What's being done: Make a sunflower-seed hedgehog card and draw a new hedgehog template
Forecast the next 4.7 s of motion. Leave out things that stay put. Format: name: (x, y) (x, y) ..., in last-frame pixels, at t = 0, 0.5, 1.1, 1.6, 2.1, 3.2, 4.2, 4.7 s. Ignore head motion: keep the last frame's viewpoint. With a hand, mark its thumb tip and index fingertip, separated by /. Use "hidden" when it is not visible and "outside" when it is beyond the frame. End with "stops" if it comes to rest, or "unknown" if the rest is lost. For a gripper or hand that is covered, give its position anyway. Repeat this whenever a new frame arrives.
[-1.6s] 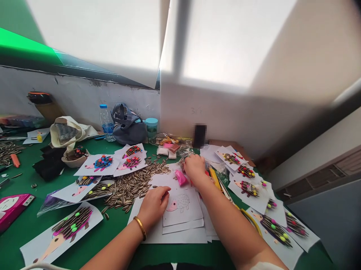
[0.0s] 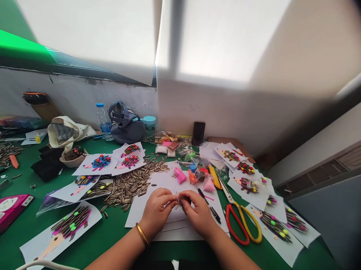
small clear bag of brown clay: (179, 200) (179, 202) (179, 200) (180, 198) (174, 178) stops
left hand: (177, 200)/(179, 199) (176, 200)/(175, 200) (173, 198)/(172, 199) (167, 192)/(167, 196) (168, 191)/(170, 189) (168, 191)/(167, 195) (167, 190)/(166, 194) (165, 201)/(167, 201)
right hand: (184, 201)/(179, 197) (184, 201)/(179, 197) (184, 200)/(180, 194) (184, 198)/(180, 193) (178, 183)/(173, 179) (196, 202)/(189, 192) (193, 204)/(186, 193) (193, 204)/(186, 193)

